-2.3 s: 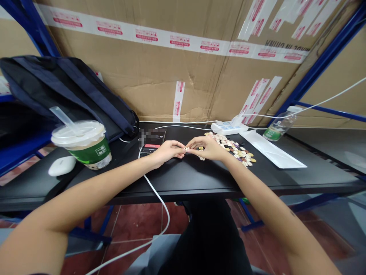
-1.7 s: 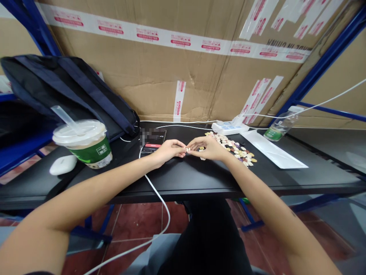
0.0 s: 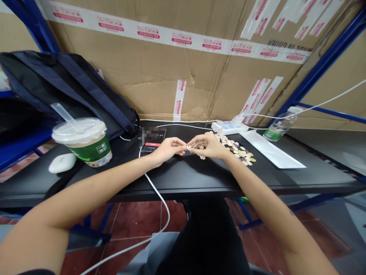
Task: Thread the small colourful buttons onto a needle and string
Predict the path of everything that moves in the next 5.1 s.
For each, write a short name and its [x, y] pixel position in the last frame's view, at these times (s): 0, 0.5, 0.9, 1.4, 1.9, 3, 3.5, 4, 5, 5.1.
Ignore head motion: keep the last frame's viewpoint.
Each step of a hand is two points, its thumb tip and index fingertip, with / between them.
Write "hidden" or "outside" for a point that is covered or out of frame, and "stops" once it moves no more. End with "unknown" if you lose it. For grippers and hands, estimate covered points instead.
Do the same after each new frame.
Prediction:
thin metal needle: hidden hidden hidden hidden [193, 147] [206, 143] [206, 142] [206, 132] [188, 150] [188, 150]
left hand: [189, 147]/[187, 147] [189, 148]/[188, 148] [188, 148]/[187, 147] [190, 148]/[188, 147] [190, 147]/[187, 147] [181, 152]/[189, 153] [175, 146]/[174, 136] [185, 155]/[191, 156] [185, 153]/[185, 153] [185, 153]/[185, 154]
right hand: [189, 152]/[187, 148] [189, 152]/[187, 148] [190, 152]/[187, 148] [190, 152]/[187, 147] [190, 152]/[188, 147] [212, 143]/[213, 145] [213, 147]/[213, 147] [210, 134]/[208, 134] [192, 150]/[191, 150] [192, 150]/[191, 150]

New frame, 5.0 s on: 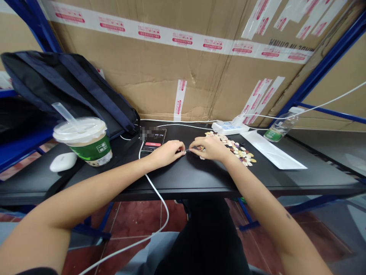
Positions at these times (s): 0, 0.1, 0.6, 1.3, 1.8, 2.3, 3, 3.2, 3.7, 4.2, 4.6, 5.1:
white patterned button: [184, 152] [184, 152] [184, 152] [184, 152] [184, 152] [185, 152] [184, 151] [185, 152] [187, 144] stops
left hand: [185, 153]/[185, 153] [185, 153]/[185, 154] [184, 153]/[185, 153] [185, 153]/[185, 154] [184, 153]/[185, 154] [184, 152]/[185, 155] [185, 153]/[185, 156] [185, 153]/[186, 155] [180, 148]/[182, 150] [182, 150]/[186, 147] [187, 154]/[188, 151] [184, 153]/[186, 154]
right hand: [192, 150]/[191, 150] [192, 150]/[191, 150] [191, 149]/[191, 150] [192, 149]/[189, 151] [192, 149]/[189, 151] [192, 149]/[189, 151] [192, 149]/[189, 151] [192, 149]/[189, 150] [195, 144]/[193, 146] [203, 147]/[200, 148] [197, 149]/[194, 150] [194, 149]/[192, 151]

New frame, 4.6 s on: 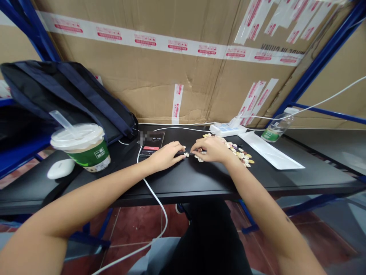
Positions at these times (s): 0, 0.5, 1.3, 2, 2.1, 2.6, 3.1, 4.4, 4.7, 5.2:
cream button: [196, 156] [196, 156] [196, 156] [187, 156] [187, 157] [186, 158] [188, 153] stops
pale pink button: [201, 160] [201, 160] [201, 160] [201, 160] [201, 160] [201, 160] [201, 160] [186, 159] [189, 156] [189, 156]
left hand: [186, 157]/[186, 154] [182, 156]/[185, 157] [185, 159]/[196, 157] [188, 158]/[189, 155] [187, 159]/[189, 158] [188, 159]/[186, 159] [182, 154]/[184, 154] [185, 161]/[185, 162] [180, 158]/[182, 156] [182, 156]/[183, 159]
right hand: [195, 152]/[193, 153] [192, 152]/[190, 154] [205, 152]/[203, 153] [199, 152]/[198, 153] [197, 153]/[196, 154] [193, 155]/[192, 156] [196, 150]/[195, 151] [192, 156]/[192, 158] [198, 152]/[197, 154] [205, 151]/[205, 152]

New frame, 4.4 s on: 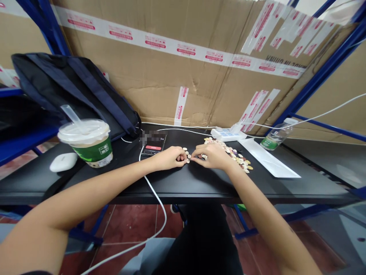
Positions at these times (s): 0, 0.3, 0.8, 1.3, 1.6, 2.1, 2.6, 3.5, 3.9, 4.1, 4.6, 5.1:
thin metal needle: [191, 158] [196, 157] hidden hidden hidden hidden hidden hidden hidden hidden hidden [204, 155]
cream button: hidden hidden [200, 156] [200, 156] [195, 161] [189, 162] [191, 156] [191, 156] hidden hidden hidden hidden
whitish button: hidden hidden hidden hidden hidden hidden hidden [204, 156] [191, 164] [191, 164] [189, 164] [189, 157]
left hand: [186, 163]/[186, 163] [182, 159]/[184, 157] [184, 158]/[184, 160] [186, 159]/[185, 161] [188, 163]/[194, 160] [190, 164]/[189, 164] [184, 158]/[186, 159] [186, 159]/[187, 160] [191, 166]/[192, 164] [191, 166]/[191, 166] [184, 168]/[186, 165] [184, 159]/[185, 157]
right hand: [194, 159]/[193, 160] [200, 154]/[199, 156] [207, 154]/[206, 155] [206, 155]/[206, 155] [202, 159]/[202, 160] [196, 160]/[194, 161] [204, 151]/[203, 152] [210, 156]/[210, 157] [197, 163]/[196, 165] [197, 164]/[195, 165] [196, 163]/[194, 164] [207, 154]/[206, 154]

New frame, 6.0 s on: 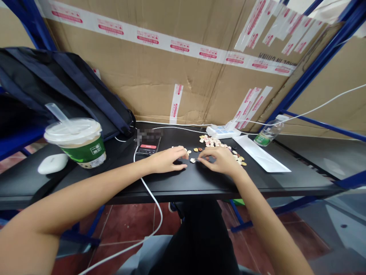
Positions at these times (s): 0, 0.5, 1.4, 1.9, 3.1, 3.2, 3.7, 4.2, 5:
pale pink button: [193, 160] [187, 164] [186, 162] [186, 161] hidden hidden hidden hidden hidden
yellow button: [196, 150] [196, 150] [196, 150] hidden [192, 160] [189, 161] [185, 163] [182, 163] [189, 175]
left hand: [186, 166]/[188, 162] [188, 165]/[189, 167] [187, 164]/[186, 163] [183, 163]/[183, 163] [184, 163]/[188, 158] [185, 163]/[187, 158] [183, 165]/[184, 164] [180, 167]/[179, 164] [180, 163]/[179, 161]
right hand: [201, 160]/[200, 160] [196, 160]/[196, 161] [192, 159]/[191, 160] [192, 159]/[191, 161] [199, 159]/[198, 160] [196, 160]/[195, 161] [192, 161]/[190, 162] [201, 151]/[201, 152] [207, 150]/[207, 150]

